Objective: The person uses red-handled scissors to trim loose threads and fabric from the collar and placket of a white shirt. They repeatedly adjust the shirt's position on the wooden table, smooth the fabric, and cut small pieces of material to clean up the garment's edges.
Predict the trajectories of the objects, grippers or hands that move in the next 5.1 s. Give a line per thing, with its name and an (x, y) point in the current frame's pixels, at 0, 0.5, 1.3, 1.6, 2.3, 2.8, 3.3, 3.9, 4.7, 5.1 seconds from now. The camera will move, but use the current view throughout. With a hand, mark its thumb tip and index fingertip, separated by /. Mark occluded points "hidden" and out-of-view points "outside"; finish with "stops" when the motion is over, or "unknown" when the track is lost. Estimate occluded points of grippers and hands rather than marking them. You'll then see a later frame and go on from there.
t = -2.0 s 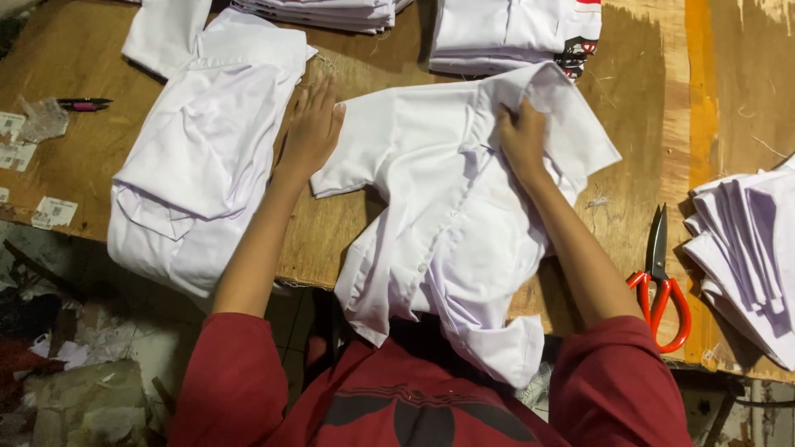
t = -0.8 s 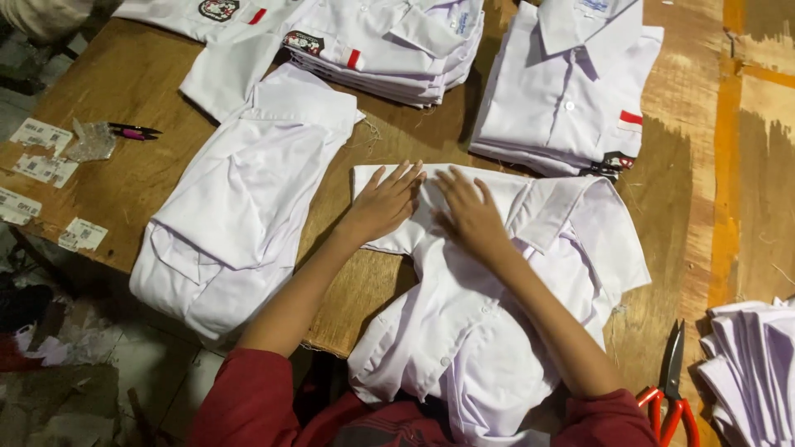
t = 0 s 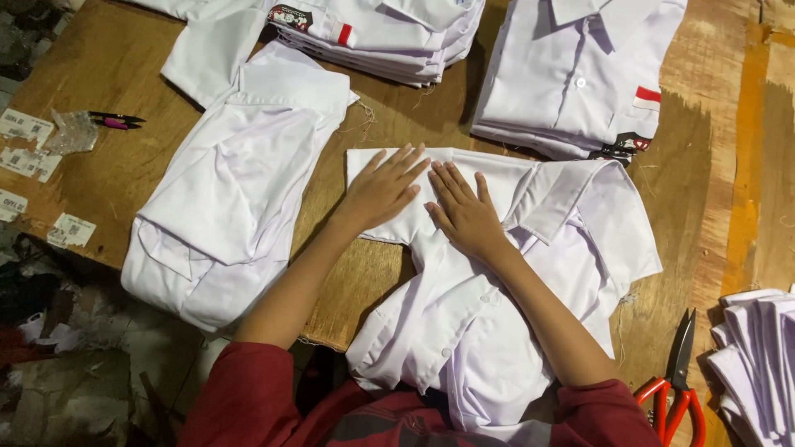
white short-sleeved shirt with badge: (491, 276) (487, 277) (504, 295) (476, 271) (502, 283) (501, 277) (483, 289) (490, 282) (513, 298) (509, 299)
left hand: (419, 189)/(431, 160) (490, 209)/(503, 183) (582, 211)/(560, 195) (480, 181)/(480, 158) (486, 180)/(495, 161) (538, 195)/(560, 178) (568, 266)/(586, 221) (602, 319)/(621, 298) (529, 261)/(465, 277) (533, 278)/(519, 265)
right hand: (427, 207)/(430, 173) (557, 208)/(556, 191) (555, 230)/(533, 217) (588, 264)/(600, 251) (728, 284)/(727, 281) (698, 284)/(696, 308) (593, 266)/(612, 233) (634, 323)/(650, 324) (602, 325)/(612, 332) (516, 350)/(544, 333)

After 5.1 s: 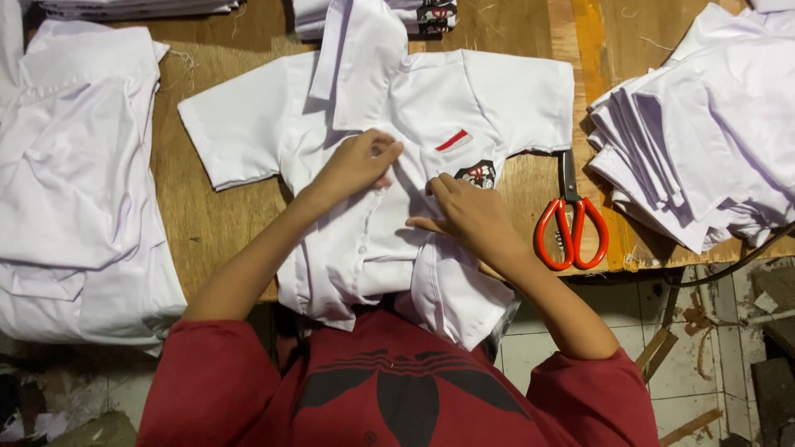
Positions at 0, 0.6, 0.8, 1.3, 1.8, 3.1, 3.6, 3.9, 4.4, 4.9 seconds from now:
white short-sleeved shirt with badge: (391, 180) (401, 166) (396, 164) (386, 172) (384, 170) (400, 158) (388, 169) (393, 171) (397, 187) (394, 188)
left hand: (404, 150)/(395, 147) (427, 5)/(424, 13) outside/(410, 4) (378, 54)/(404, 32) (463, 101)/(463, 87) (409, 18)/(414, 13) (295, 100)/(287, 69) (288, 84)/(269, 81) (254, 82)/(248, 77) (377, 65)/(362, 51)
right hand: (413, 223)/(433, 197) (433, 261)/(432, 242) (476, 277)/(495, 272) (395, 331)/(385, 292) (447, 241)/(460, 242) (485, 198)/(489, 194) (436, 78)/(453, 37) (485, 56)/(497, 30) (510, 64)/(533, 69) (400, 70)/(404, 63)

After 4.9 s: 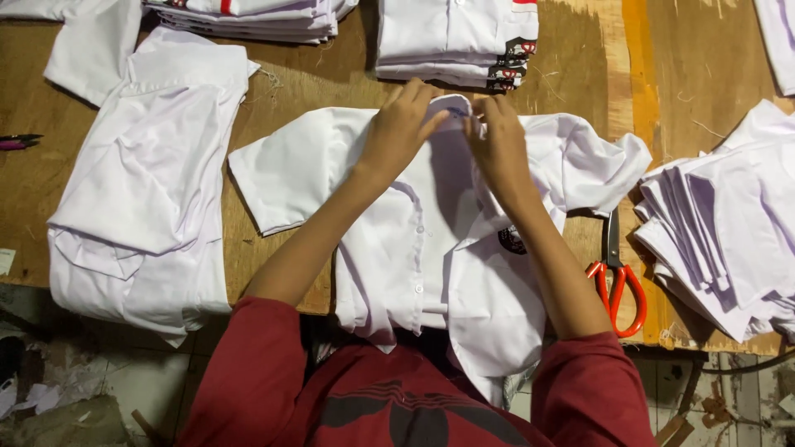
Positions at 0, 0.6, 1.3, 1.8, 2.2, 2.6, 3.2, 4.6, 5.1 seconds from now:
left hand: (447, 113)/(436, 99) (431, 114)/(427, 119) (423, 98)/(399, 110) (418, 88)/(420, 96) (427, 84)/(399, 103) (449, 138)/(430, 97) (443, 114)/(426, 108) (419, 117)/(398, 122) (389, 97)/(377, 105)
right hand: (466, 121)/(471, 115) (484, 123)/(477, 118) (491, 124)/(500, 133) (483, 108)/(479, 122) (496, 118)/(501, 134) (503, 120)/(503, 132) (479, 151)/(472, 105) (517, 123)/(512, 129) (535, 126)/(536, 125)

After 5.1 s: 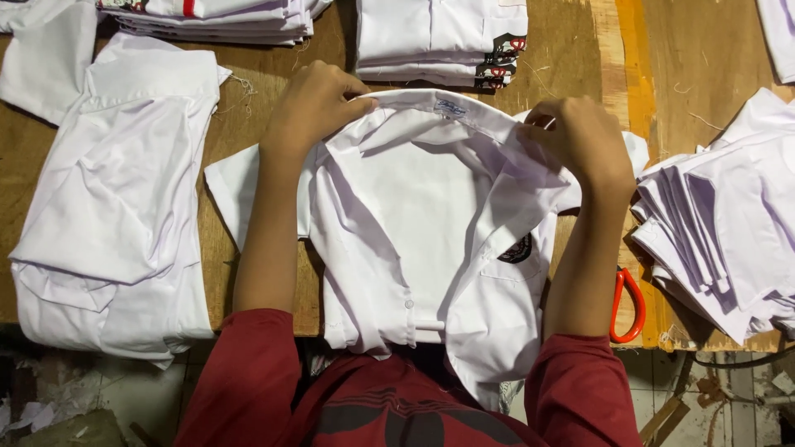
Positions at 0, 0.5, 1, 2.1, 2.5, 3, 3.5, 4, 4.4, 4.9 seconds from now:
red-handled scissors: (614, 267) (614, 267) (614, 267) (614, 267) (614, 267) (614, 267) (614, 267) (623, 263) (612, 264) (545, 254)
left hand: (371, 103)/(358, 112) (376, 95)/(349, 110) (399, 93)/(405, 111) (351, 157)/(374, 155) (350, 184)/(363, 169) (345, 189)/(358, 173) (378, 226)/(400, 218) (552, 294)/(561, 285) (568, 295)/(561, 279) (379, 197)/(378, 193)
right hand: (528, 128)/(529, 126) (521, 100)/(530, 111) (503, 104)/(486, 109) (382, 243)/(385, 236) (407, 248)/(406, 248) (383, 280)/(383, 279) (453, 241)/(449, 236) (608, 289)/(624, 276) (593, 293)/(623, 298) (536, 282)/(562, 255)

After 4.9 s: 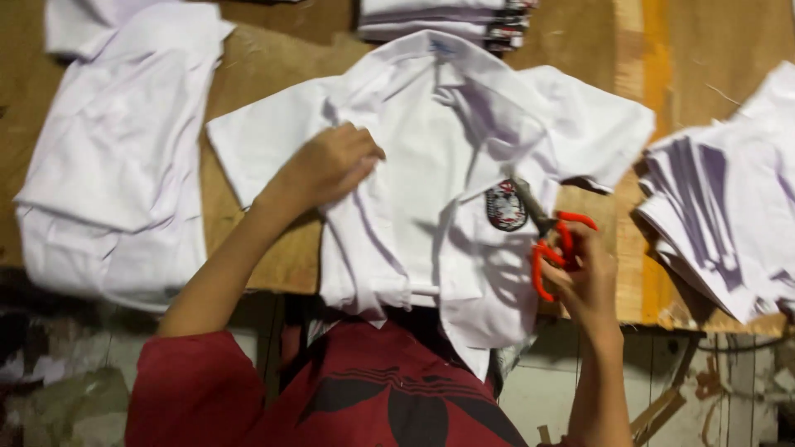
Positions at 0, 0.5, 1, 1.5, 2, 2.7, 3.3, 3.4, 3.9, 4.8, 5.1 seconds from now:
red-handled scissors: (544, 226) (451, 159) (450, 160) (437, 158) (435, 156) (437, 152) (443, 143) (441, 141) (425, 128) (420, 122) (429, 126)
left hand: (378, 160)/(377, 157) (361, 151)/(354, 143) (357, 139)/(352, 138) (354, 136)/(349, 138) (353, 134)/(347, 137) (310, 107)/(317, 116) (339, 106)/(338, 107) (327, 98)/(330, 106) (325, 95)/(330, 99) (327, 96)/(330, 102) (298, 86)/(306, 92)
right hand: (533, 254)/(561, 227) (455, 185)/(473, 155) (469, 192)/(473, 153) (454, 186)/(456, 152) (450, 184)/(455, 150) (451, 170)/(458, 147) (458, 157)/(463, 135) (452, 157)/(460, 134) (422, 151)/(451, 120) (427, 140)/(448, 121) (441, 149)/(459, 125)

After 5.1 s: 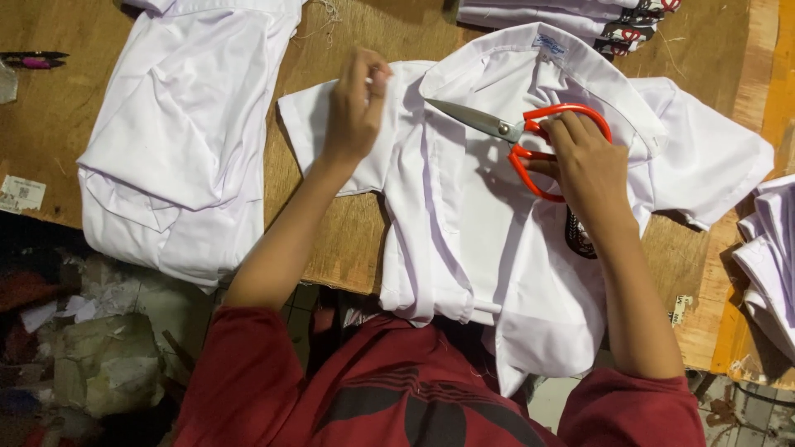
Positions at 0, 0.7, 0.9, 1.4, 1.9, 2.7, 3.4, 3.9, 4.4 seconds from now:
red-handled scissors: (513, 132) (556, 238) (552, 233) (550, 235) (556, 234) (527, 236) stops
left hand: (382, 72)/(387, 79) (357, 218)/(363, 202) (409, 210)/(408, 199) (376, 198)/(366, 209) (450, 232)/(446, 221) (446, 208)/(438, 208) stops
right hand: (521, 159)/(548, 135) (572, 262)/(585, 230) (566, 256)/(581, 226) (561, 256)/(575, 226) (571, 265)/(587, 229) (545, 264)/(552, 233) (543, 269)/(549, 237) (540, 271)/(546, 236) (536, 268)/(544, 234)

